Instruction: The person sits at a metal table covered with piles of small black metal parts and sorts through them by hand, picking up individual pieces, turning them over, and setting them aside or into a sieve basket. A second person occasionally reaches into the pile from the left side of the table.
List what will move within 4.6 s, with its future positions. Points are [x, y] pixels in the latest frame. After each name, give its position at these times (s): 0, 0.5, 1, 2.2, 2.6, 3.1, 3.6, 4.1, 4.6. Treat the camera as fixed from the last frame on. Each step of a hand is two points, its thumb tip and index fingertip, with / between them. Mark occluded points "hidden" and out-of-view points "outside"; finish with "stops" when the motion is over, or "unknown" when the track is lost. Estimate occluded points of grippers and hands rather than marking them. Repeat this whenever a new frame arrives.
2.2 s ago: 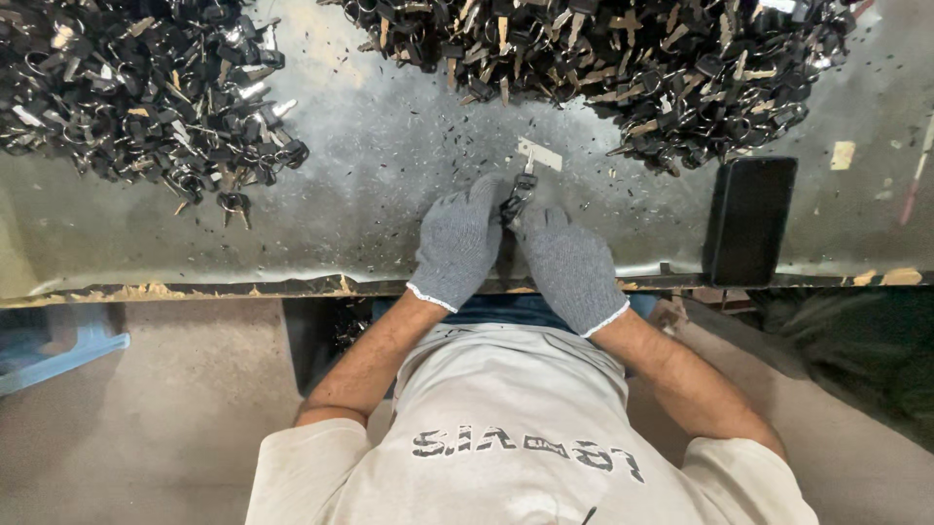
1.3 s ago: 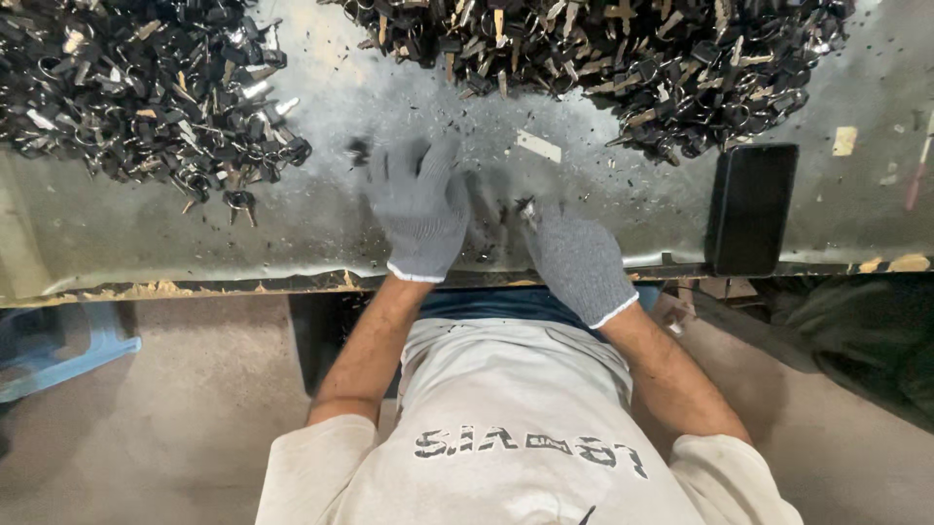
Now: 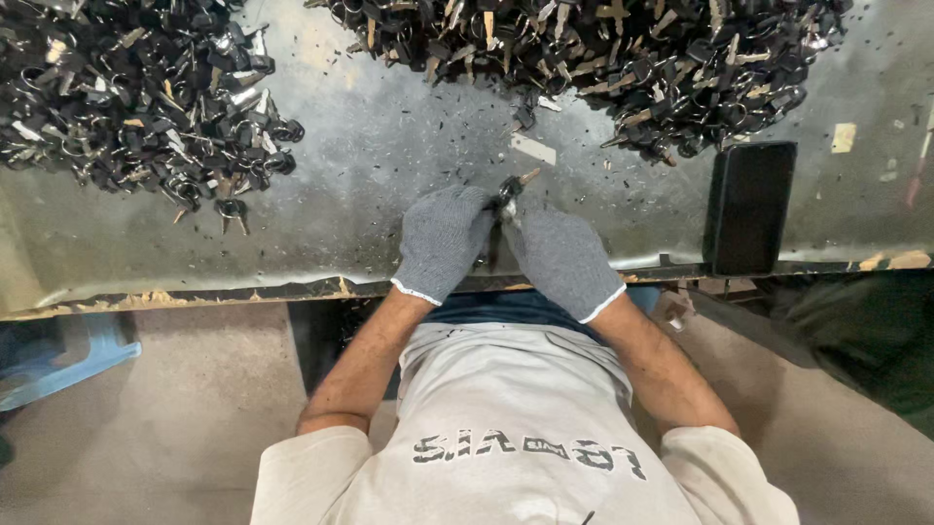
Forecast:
small metal trimming blade: [509, 210] [508, 207] [519, 232] [510, 202] hidden hidden hidden [514, 213] [513, 212]
left hand: [490, 216]/[489, 202] [489, 222]/[491, 205] [477, 206]/[484, 177] [486, 208]/[483, 193] [486, 214]/[489, 192] [486, 212]/[487, 195] [483, 218]/[492, 191] [480, 220]/[479, 203] [489, 231]/[499, 203]
right hand: [512, 233]/[521, 217] [520, 224]/[530, 206] [514, 256]/[527, 227] [511, 222]/[517, 202] [517, 220]/[519, 200] [515, 216]/[520, 189] [509, 227]/[517, 209] [517, 235]/[528, 207] [514, 240]/[521, 223]

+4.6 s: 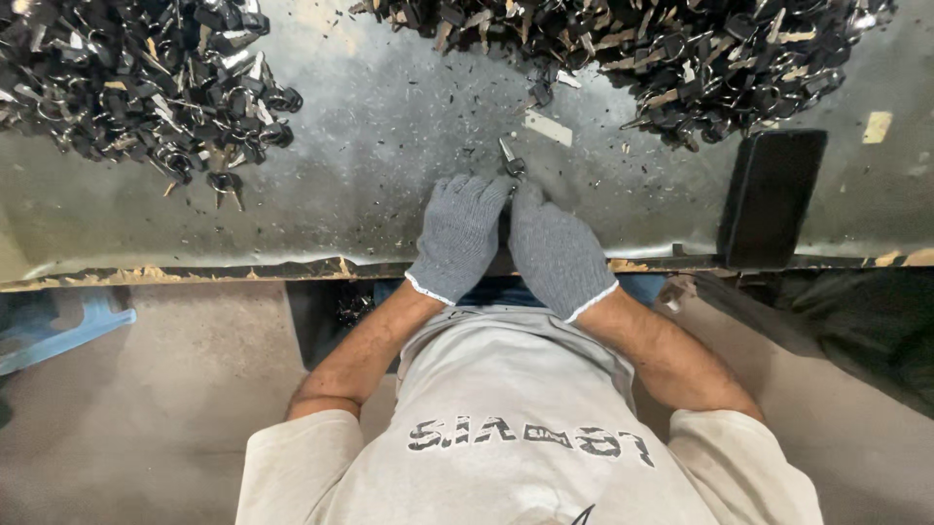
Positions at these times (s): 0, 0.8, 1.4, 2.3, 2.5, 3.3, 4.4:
small metal trimming blade: [522, 192] [519, 191] [564, 193] [533, 182] [523, 184] hidden hidden
black-headed keys on a ring: [540, 90] [542, 86] [547, 169] [527, 165] [526, 163] [514, 147] [515, 162]
left hand: [496, 212]/[509, 184] [539, 111]/[535, 79] [527, 202]/[529, 165] [504, 190]/[501, 174] [500, 192]/[502, 176] [494, 198]/[514, 162] [507, 174]/[507, 152]
right hand: [521, 222]/[529, 204] [524, 215]/[537, 181] [550, 212]/[572, 180] [534, 200]/[545, 179] [536, 196]/[548, 178] [524, 204]/[536, 190] [501, 240]/[508, 216]

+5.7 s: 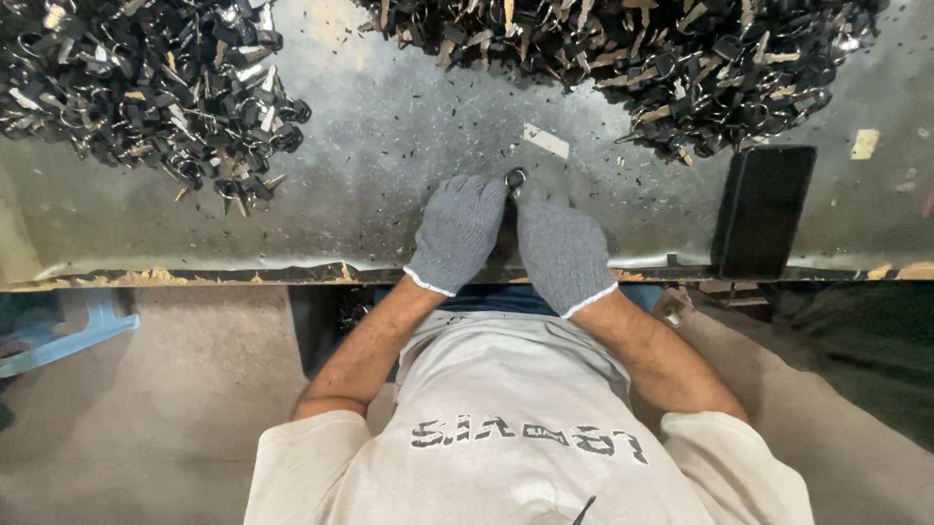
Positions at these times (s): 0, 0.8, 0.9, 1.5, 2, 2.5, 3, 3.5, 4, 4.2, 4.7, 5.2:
small metal trimming blade: hidden [512, 201] [521, 178] [510, 190] [516, 197] [516, 200] [522, 199] [513, 191] [521, 183] [517, 179] hidden hidden
black-headed keys on a ring: [515, 179] [504, 171] [507, 168] [493, 178] [493, 186] hidden hidden hidden hidden hidden hidden hidden
black-headed keys on a ring: hidden hidden hidden hidden hidden [439, 61] [503, 163] [508, 164] [510, 164] [510, 162] [510, 151] [511, 155]
left hand: [497, 207]/[498, 191] [490, 194]/[484, 162] [487, 196]/[488, 170] [488, 202]/[484, 183] [467, 192]/[457, 197] [470, 53]/[458, 46] [494, 195]/[489, 158] [491, 197]/[494, 179] [489, 196]/[497, 175] [494, 193]/[496, 167] [493, 194]/[507, 166] [491, 194]/[506, 169]
right hand: [527, 212]/[536, 198] [518, 210]/[532, 179] [520, 199]/[539, 174] [514, 208]/[524, 175] [518, 216]/[530, 197] [515, 220]/[533, 199] [520, 215]/[536, 189] [515, 209]/[529, 167] [524, 206]/[535, 170] [520, 196]/[534, 164] [514, 210]/[519, 195] [517, 204]/[521, 177]

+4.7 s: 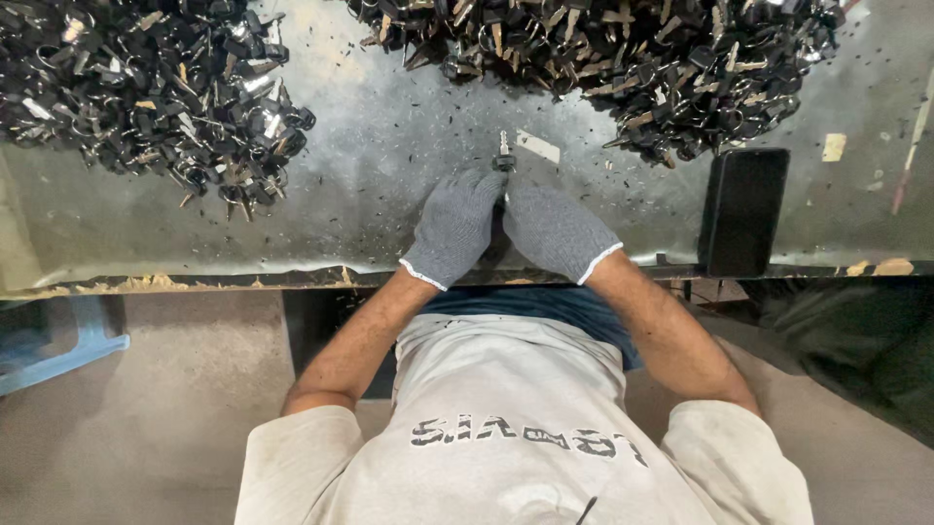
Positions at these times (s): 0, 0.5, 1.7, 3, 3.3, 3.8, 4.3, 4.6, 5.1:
small metal trimming blade: hidden hidden [519, 207] [552, 205] [540, 203] [520, 198] [527, 203] [530, 206] [521, 203]
black-headed keys on a ring: [504, 160] [504, 164] [519, 182] [509, 176] [512, 181] [515, 170] [517, 167] [519, 191] [520, 187]
left hand: [488, 201]/[501, 174] [486, 200]/[500, 176] [489, 210]/[483, 199] [511, 203]/[515, 169] [501, 204]/[506, 184] [504, 202]/[515, 177] [498, 207]/[510, 177] [500, 212]/[494, 200] [502, 214]/[490, 212]
right hand: [508, 216]/[512, 202] [511, 211]/[514, 185] [532, 227]/[541, 206] [539, 224]/[564, 187] [533, 213]/[544, 194] [530, 213]/[542, 170] [519, 217]/[526, 204] [529, 225]/[546, 205] [527, 212]/[546, 177]

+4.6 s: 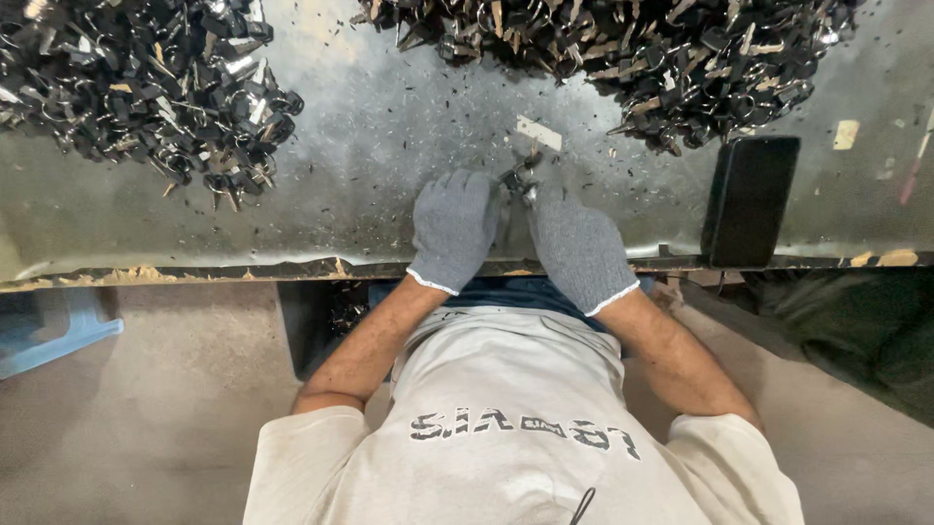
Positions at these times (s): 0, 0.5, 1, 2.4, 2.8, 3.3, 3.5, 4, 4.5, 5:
small metal trimming blade: [530, 194] [520, 190] [530, 175] [514, 202] [507, 198] [519, 194] [517, 195] [514, 198] [511, 200] [521, 213]
left hand: [499, 200]/[492, 188] [500, 202]/[488, 200] [476, 103]/[480, 75] [487, 207]/[484, 192] [491, 210]/[490, 196] [487, 209]/[488, 177] [485, 214]/[498, 181] [486, 220]/[479, 210] [491, 220]/[485, 213] [497, 204]/[502, 185]
right hand: [528, 214]/[545, 192] [526, 200]/[546, 163] [509, 195]/[532, 167] [517, 221]/[527, 203] [520, 212]/[530, 200] [517, 210]/[534, 193] [512, 218]/[523, 203] [518, 229]/[529, 214] [520, 219]/[533, 203] [521, 236]/[539, 222]

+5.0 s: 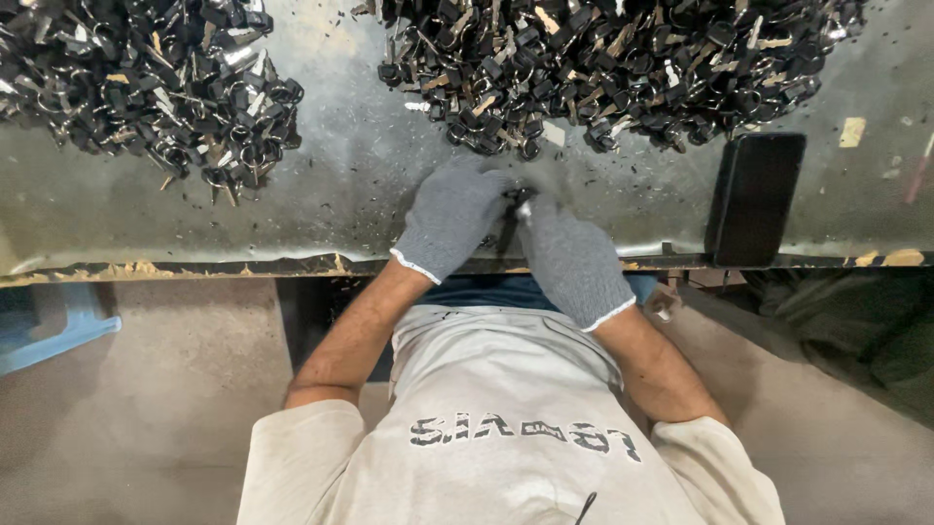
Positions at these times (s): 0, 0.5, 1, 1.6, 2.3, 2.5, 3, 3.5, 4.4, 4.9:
black-headed keys on a ring: [517, 195] [495, 182] [503, 189] [497, 183] [509, 186] [516, 183] [514, 179] [497, 196] hidden hidden
left hand: [499, 201]/[505, 181] [491, 212]/[492, 192] [491, 213]/[485, 197] [494, 204]/[486, 198] [492, 215]/[494, 199] [491, 211]/[495, 186] [487, 212]/[493, 176] [487, 215]/[491, 186] [442, 179]/[430, 154] [500, 214]/[501, 191]
right hand: [523, 234]/[541, 220] [509, 226]/[516, 205] [509, 225]/[523, 202] [530, 215]/[534, 200] [518, 213]/[532, 205] [523, 212]/[539, 186] [507, 220]/[520, 198] [525, 228]/[537, 211] [524, 227]/[539, 201] [512, 252]/[521, 227]

